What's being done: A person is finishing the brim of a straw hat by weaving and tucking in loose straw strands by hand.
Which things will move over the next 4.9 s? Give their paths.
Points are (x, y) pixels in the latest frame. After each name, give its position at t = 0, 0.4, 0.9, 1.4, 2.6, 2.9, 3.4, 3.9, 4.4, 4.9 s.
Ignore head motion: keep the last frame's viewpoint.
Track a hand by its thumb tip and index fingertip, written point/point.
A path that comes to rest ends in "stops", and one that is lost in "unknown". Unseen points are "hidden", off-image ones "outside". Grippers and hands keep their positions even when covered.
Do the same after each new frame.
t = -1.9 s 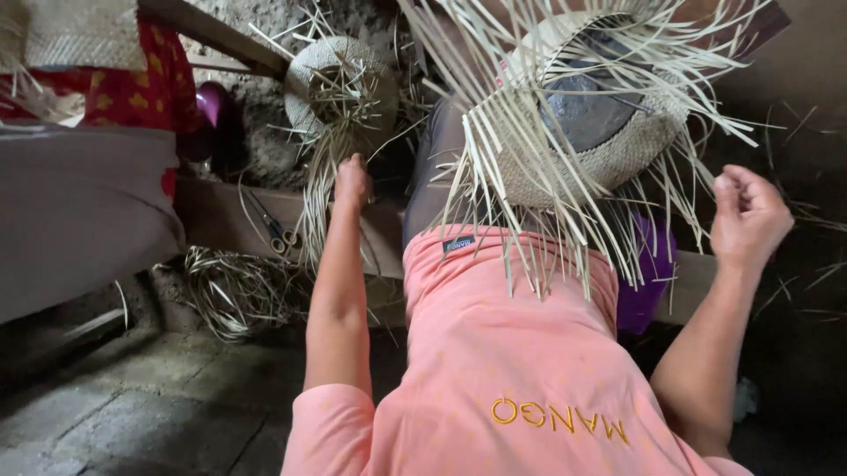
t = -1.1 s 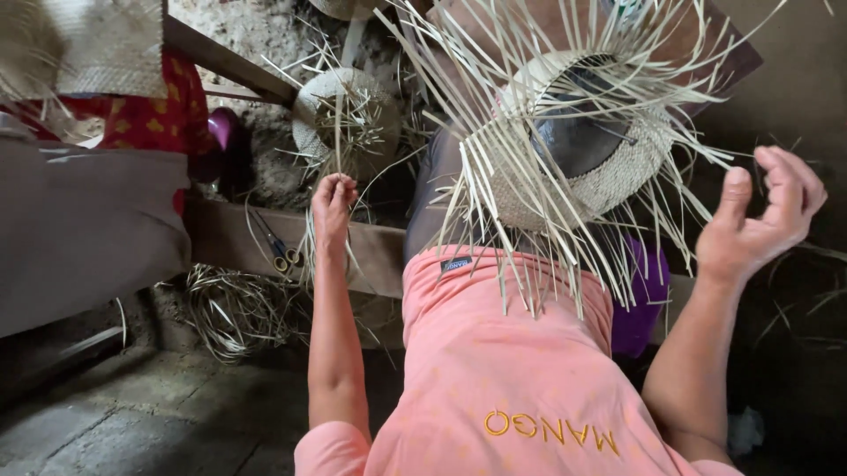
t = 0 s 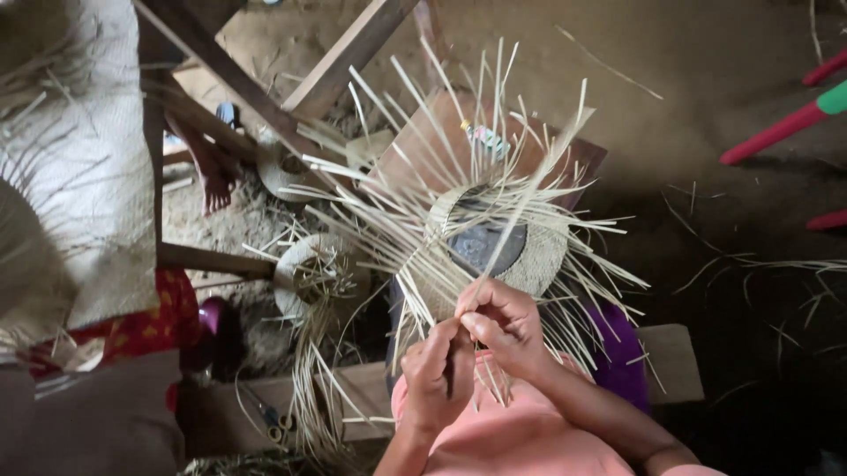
long pale straw strand: (527, 198) (529, 210) (536, 278) (490, 247) (540, 263) (508, 347) (511, 319) (501, 306) (404, 285) (393, 276)
left hand: (459, 338)/(466, 332) (484, 345)/(496, 353) (492, 364)/(494, 383) (462, 331)/(470, 343) (481, 349)/(486, 367) (456, 343)/(482, 349) (473, 386)/(480, 406) (346, 405)/(365, 405) (397, 297)/(406, 282) (397, 290)/(401, 283)
right hand: (469, 314)/(471, 325) (504, 259)/(501, 273) (582, 193)/(580, 190) (485, 313)/(457, 309) (526, 283)/(497, 272) (512, 317)/(498, 323) (571, 264)/(536, 263) unknown

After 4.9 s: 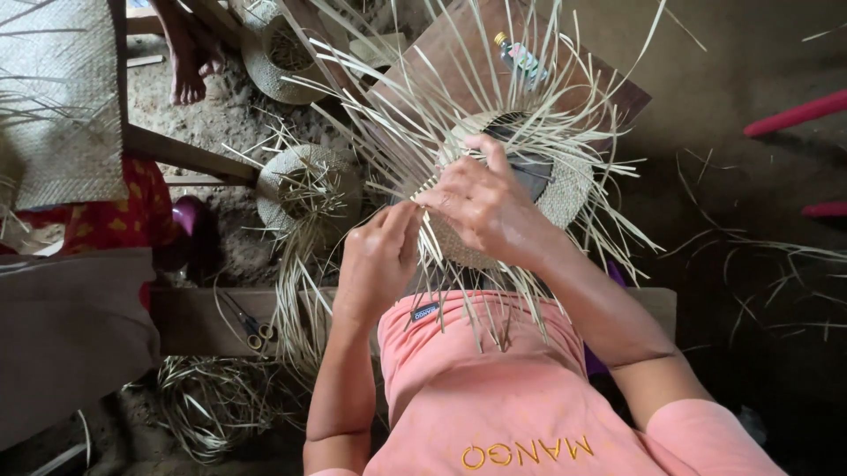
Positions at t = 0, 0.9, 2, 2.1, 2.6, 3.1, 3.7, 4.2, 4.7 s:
long pale straw strand: (417, 205) (418, 220) (393, 204) (392, 209) (416, 191) (413, 191) hidden hidden hidden
left hand: (419, 222)/(424, 214) (409, 220)/(417, 239) (347, 235)/(354, 236) (328, 231)/(334, 226) (402, 203)/(404, 203) (405, 200)/(407, 206) (408, 204)/(408, 206) (384, 209)/(388, 197) (406, 208)/(405, 205)
right hand: (427, 207)/(421, 202) (422, 208)/(407, 201) (439, 179)/(446, 176) (440, 178)/(446, 175) (435, 180)/(438, 182) (432, 192)/(429, 179) (408, 195)/(412, 193) stops

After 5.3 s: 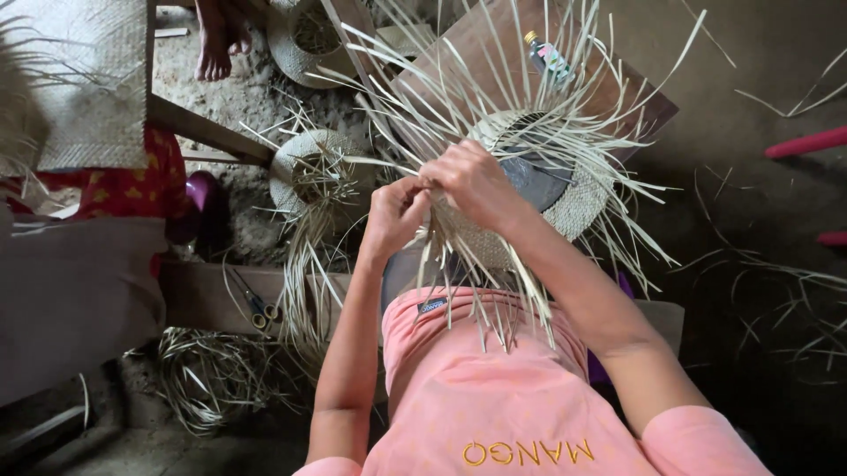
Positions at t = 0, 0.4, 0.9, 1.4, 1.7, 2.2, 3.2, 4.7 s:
unfinished woven straw hat: (524, 185) (526, 188) (528, 185) (529, 184) (531, 184) (534, 184) (532, 184) (544, 186)
left hand: (426, 196)/(431, 193) (427, 193)/(435, 195) (437, 191)/(437, 198) (446, 174)/(449, 196) (454, 177)/(453, 193) (450, 173)/(450, 184) (444, 175)/(444, 186) (484, 164)/(471, 179)
right hand: (435, 185)/(426, 179) (444, 187)/(437, 189) (446, 185)/(446, 187) (453, 204)/(464, 203) (469, 212)/(464, 205) (529, 258)/(525, 259) (518, 227)/(515, 226) outside

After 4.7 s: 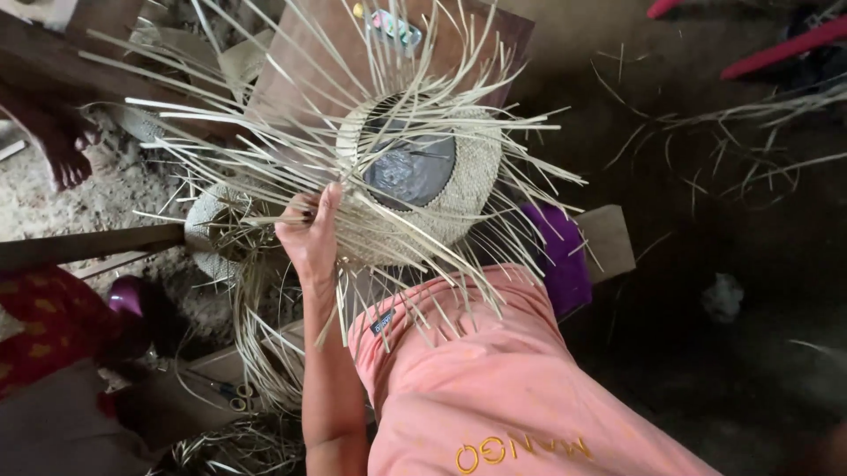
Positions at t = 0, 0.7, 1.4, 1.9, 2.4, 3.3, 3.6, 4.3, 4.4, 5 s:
thin curved straw strand: hidden (582, 214) (600, 194) (665, 195) (575, 249) (585, 236) (584, 235) hidden hidden hidden
left hand: (343, 180)/(339, 200) (336, 177)/(334, 194) (354, 178)/(342, 171) (347, 182)/(346, 188) (342, 180)/(340, 193) (336, 168)/(336, 176) (355, 177)/(338, 162) (352, 183)/(334, 180) (352, 190)/(329, 183) (353, 177)/(337, 189)
right hand: (835, 310)/(810, 304) (588, 158)/(586, 161) (603, 153)/(599, 151) (634, 223)/(630, 204) (570, 228)/(570, 221) (594, 188)/(596, 186) (593, 165)/(594, 163) (392, 204)/(383, 181) (397, 230)/(390, 214) (362, 176)/(338, 164)

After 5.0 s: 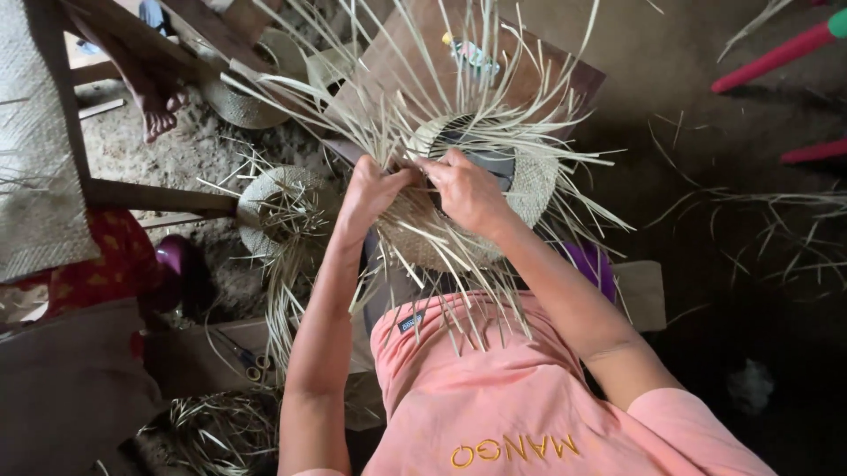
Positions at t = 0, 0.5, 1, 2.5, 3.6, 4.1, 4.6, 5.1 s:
left hand: (424, 180)/(406, 188) (437, 164)/(415, 183) (425, 177)/(411, 177) (366, 214)/(372, 216) (400, 250)/(403, 249) (421, 262)/(423, 259) (400, 250)/(402, 248) (395, 248)/(399, 248)
right hand: (436, 180)/(416, 166) (423, 170)/(423, 168) (412, 176)/(414, 168) (532, 183)/(530, 190) (526, 156)/(501, 168) (513, 149)/(494, 168) (510, 154)/(489, 172) (487, 181)/(504, 154)

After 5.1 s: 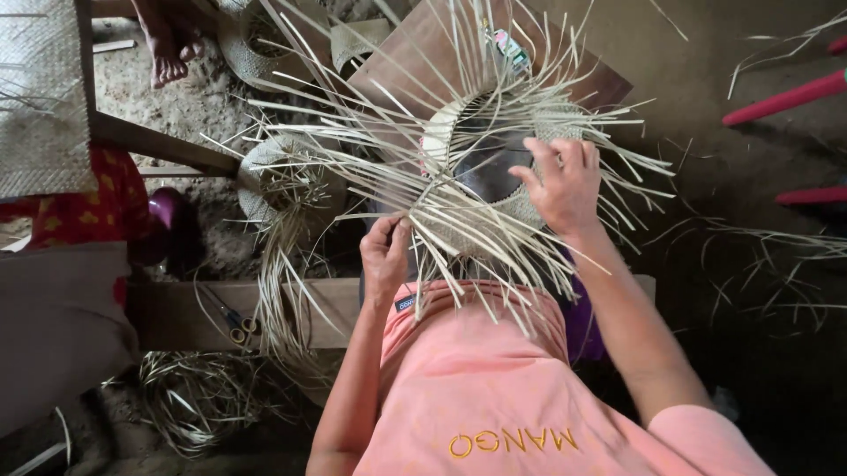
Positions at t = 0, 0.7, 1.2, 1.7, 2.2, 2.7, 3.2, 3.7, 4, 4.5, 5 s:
unfinished woven straw hat: (492, 176) (496, 177) (564, 128) (507, 184) (500, 176) stops
left hand: (407, 222)/(412, 223) (408, 225)/(414, 230) (450, 221)/(456, 224) (412, 226)/(417, 230) (403, 215)/(409, 219) (406, 216)/(411, 218) (406, 202)/(412, 208) (405, 198)/(411, 203) (404, 199)/(410, 201) (408, 201)/(411, 203) (392, 204)/(395, 195)
right hand: (509, 168)/(531, 142) (513, 146)/(498, 161) (649, 126)/(598, 136) (554, 166)/(527, 178) (536, 149)/(512, 165) (540, 140)/(512, 157) (536, 142)/(515, 160) (492, 183)/(527, 153) (445, 186)/(448, 155) (407, 197)/(406, 181) (404, 192)/(421, 184)

